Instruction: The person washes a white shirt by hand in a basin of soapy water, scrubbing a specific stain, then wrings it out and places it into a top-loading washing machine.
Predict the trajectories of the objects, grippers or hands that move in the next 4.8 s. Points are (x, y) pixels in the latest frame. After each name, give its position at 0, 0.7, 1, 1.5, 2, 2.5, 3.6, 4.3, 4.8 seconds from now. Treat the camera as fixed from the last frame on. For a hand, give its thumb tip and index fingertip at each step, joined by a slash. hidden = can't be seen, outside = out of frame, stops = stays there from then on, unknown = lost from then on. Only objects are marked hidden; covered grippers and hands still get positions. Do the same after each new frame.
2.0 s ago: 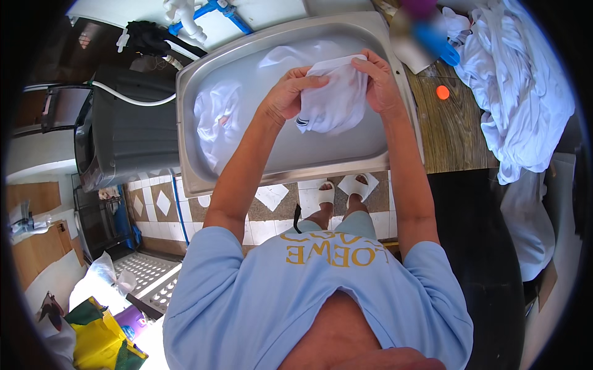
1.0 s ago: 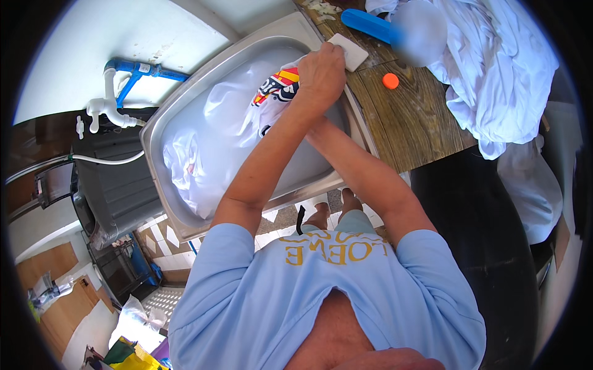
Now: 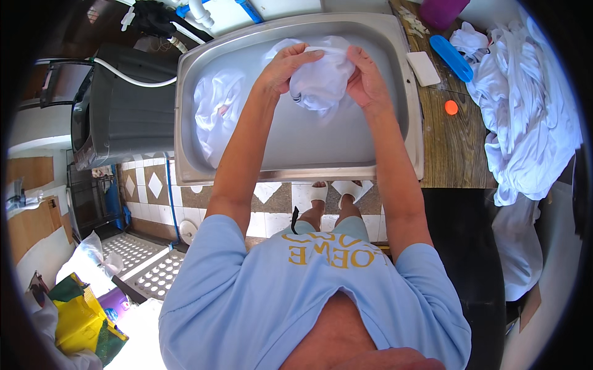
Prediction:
white shirt with colorful print: (320, 76) (311, 79) (312, 79) (308, 86) (311, 75) (312, 85) (310, 90) (312, 89) (310, 74)
left hand: (321, 54)/(319, 54) (370, 77)/(365, 63) (346, 52)/(340, 45) (332, 48)/(328, 40) (346, 53)/(341, 45) (333, 50)/(329, 39) (333, 44)/(329, 38) (341, 50)/(336, 44) (339, 46)/(336, 41)
right hand: (354, 47)/(348, 51) (346, 51)/(331, 54) (348, 56)/(329, 50) (331, 55)/(323, 58) (337, 57)/(328, 52) (332, 55)/(324, 55) (332, 56)/(326, 55) (334, 53)/(322, 56) (341, 58)/(332, 58)

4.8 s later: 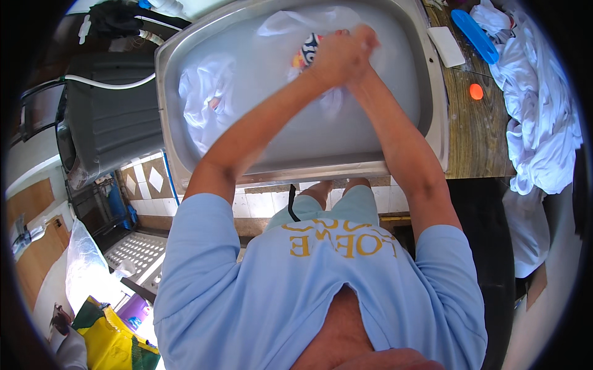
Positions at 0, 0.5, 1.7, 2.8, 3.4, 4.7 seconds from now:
white shirt with colorful print: (308, 52) (314, 73) (318, 57) (299, 54) (308, 54) (296, 57)
left hand: (340, 17)/(335, 11) (333, 22)/(331, 13) (309, 44)/(306, 38) (344, 28)/(340, 28) (290, 10)/(285, 35) (330, 19)/(322, 25)
right hand: (343, 30)/(332, 31) (332, 32)/(322, 32) (331, 32)/(333, 29) (344, 21)/(322, 21) (338, 13)/(327, 22) (334, 20)/(316, 23)

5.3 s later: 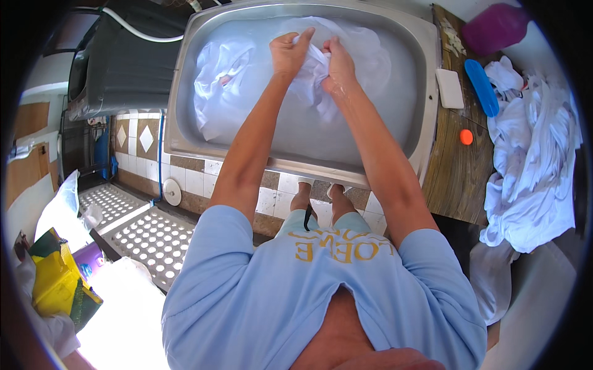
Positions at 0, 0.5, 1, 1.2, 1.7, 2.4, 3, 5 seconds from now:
white shirt with colorful print: (315, 67) (308, 63) (312, 61) (311, 61) (335, 67) (324, 83) (322, 71) (320, 69)
left hand: (310, 30)/(304, 47) (281, 23)/(288, 43) (290, 20)/(296, 39) (291, 20)/(298, 38) (310, 50)/(315, 63) (268, 76)/(261, 79) (255, 48)/(250, 43) (204, 50)/(236, 37)
right hand: (335, 36)/(324, 43) (335, 31)/(325, 37) (338, 24)/(337, 28) (336, 24)/(336, 26) (379, 27)/(376, 27) (381, 95)/(390, 94) (418, 77)/(421, 73) (466, 42)/(454, 36)

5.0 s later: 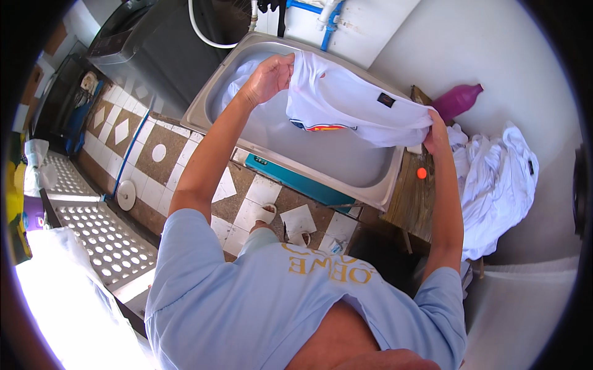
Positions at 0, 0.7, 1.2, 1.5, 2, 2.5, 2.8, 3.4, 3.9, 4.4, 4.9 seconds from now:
white shirt with colorful print: (345, 102) (357, 100) (367, 99) (337, 125) (335, 129) (333, 138) (333, 127) (339, 122) (346, 113) (350, 115) (348, 107)

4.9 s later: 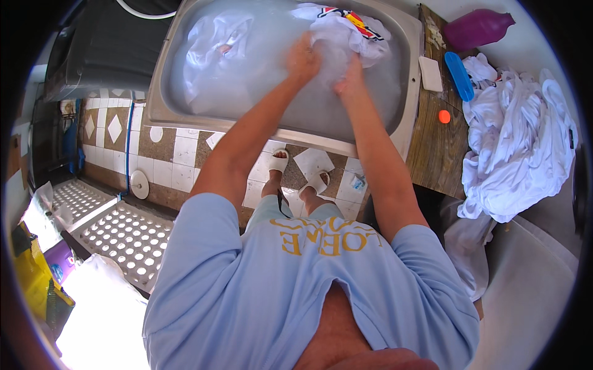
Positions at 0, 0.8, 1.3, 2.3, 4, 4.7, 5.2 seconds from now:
white shirt with colorful print: (338, 39) (336, 47) (332, 52) (331, 62) (393, 25) (343, 16) (367, 28)
left hand: (321, 48)/(312, 37) (322, 51)/(314, 42) (327, 68)/(322, 60) (291, 5)/(292, 7) (350, 10)/outside (324, 78)/(290, 26) (327, 18)/(305, 3)
right hand: (351, 45)/(339, 41) (332, 59)/(331, 65) (348, 63)/(354, 63) (418, 37)/(413, 37) unknown

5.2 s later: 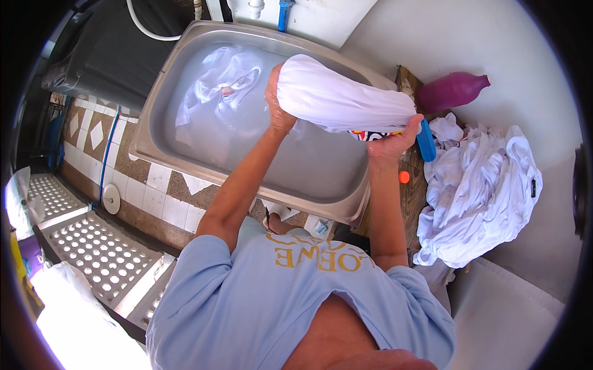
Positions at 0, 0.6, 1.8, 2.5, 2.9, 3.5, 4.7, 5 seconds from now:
white shirt with colorful print: (341, 100) (317, 104) (335, 105) (311, 120) (288, 125) (65, 151) (25, 144) (28, 134)
left hand: (308, 84)/(293, 65) (305, 102)/(294, 78) (344, 127)/(343, 118) (343, 156)/(347, 152) (306, 157)/(306, 155) (61, 173)/(66, 170) (26, 159)/(25, 163) (28, 151)/(30, 152)
right hand: (425, 118)/(401, 96) (374, 106)/(345, 90) (323, 100)/(311, 97) (294, 114)/(295, 110) (270, 103)/(281, 108) (50, 129)/(60, 112) unknown

